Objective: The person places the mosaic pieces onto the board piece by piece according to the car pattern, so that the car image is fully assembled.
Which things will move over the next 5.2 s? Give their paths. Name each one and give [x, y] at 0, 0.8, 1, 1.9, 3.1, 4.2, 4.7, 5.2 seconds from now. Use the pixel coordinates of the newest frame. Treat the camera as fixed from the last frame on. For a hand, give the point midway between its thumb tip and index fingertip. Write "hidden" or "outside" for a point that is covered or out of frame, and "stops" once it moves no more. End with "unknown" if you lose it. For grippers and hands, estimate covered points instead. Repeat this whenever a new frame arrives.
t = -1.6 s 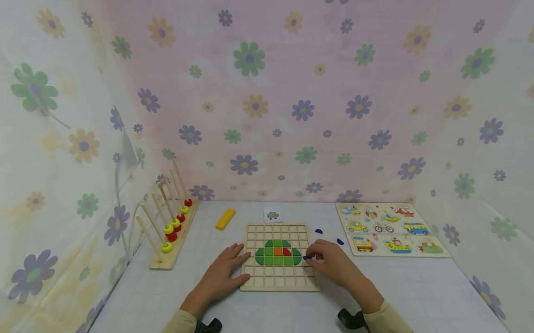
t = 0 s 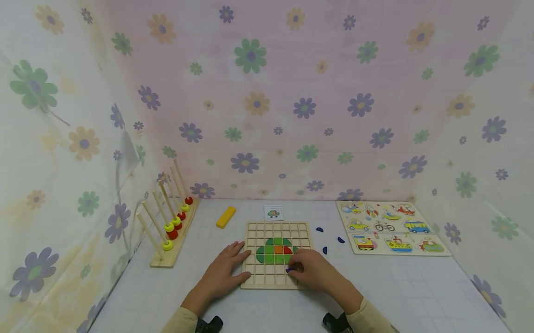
blue semicircle mosaic piece: [325, 250] [325, 250] [325, 250] [324, 251] [311, 250] [291, 261] [289, 266] [289, 268]
right hand: [293, 274] [309, 254] [321, 247] [328, 255] [315, 253] [295, 265] [292, 268] [292, 270]

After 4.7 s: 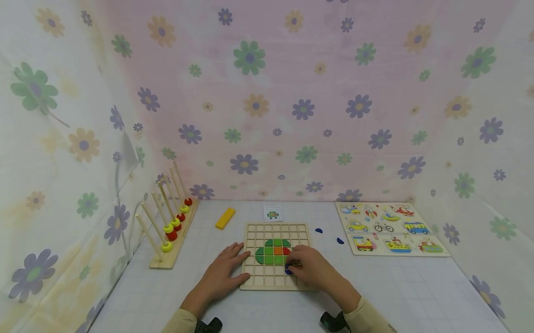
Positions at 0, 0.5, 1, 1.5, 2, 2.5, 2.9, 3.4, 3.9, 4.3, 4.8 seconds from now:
blue semicircle mosaic piece: [340, 240] [340, 240] [340, 240] [340, 240] [340, 240] [339, 240] [339, 240] [339, 240] [335, 246] [331, 246] [328, 243]
right hand: [291, 269] [291, 271] [292, 271] [300, 259] [329, 241] [343, 239] [344, 242] [342, 244] [341, 248] [337, 249] [334, 245]

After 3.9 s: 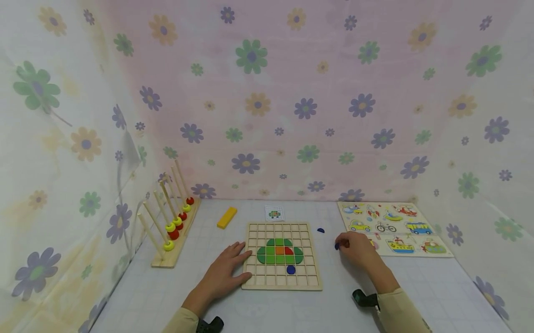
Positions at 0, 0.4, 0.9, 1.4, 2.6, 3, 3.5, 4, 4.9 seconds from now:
blue semicircle mosaic piece: [337, 246] [333, 246] [330, 243] [316, 245] [278, 256] [271, 263] stops
right hand: [343, 248] [339, 249] [336, 245] [322, 248] [283, 259] [276, 267] [274, 270] [283, 258] [327, 235]

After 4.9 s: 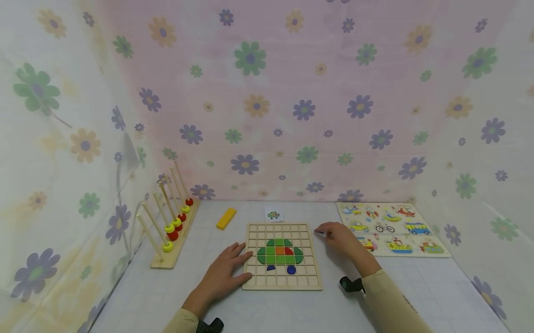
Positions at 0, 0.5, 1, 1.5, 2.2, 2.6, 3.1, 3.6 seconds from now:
blue semicircle mosaic piece: [318, 232] [322, 239] [321, 243] [321, 244] [304, 244] [292, 249] [279, 255] [273, 265]
right hand: [326, 236] [327, 243] [326, 245] [326, 246] [309, 248] [299, 252] [284, 260] [278, 269]

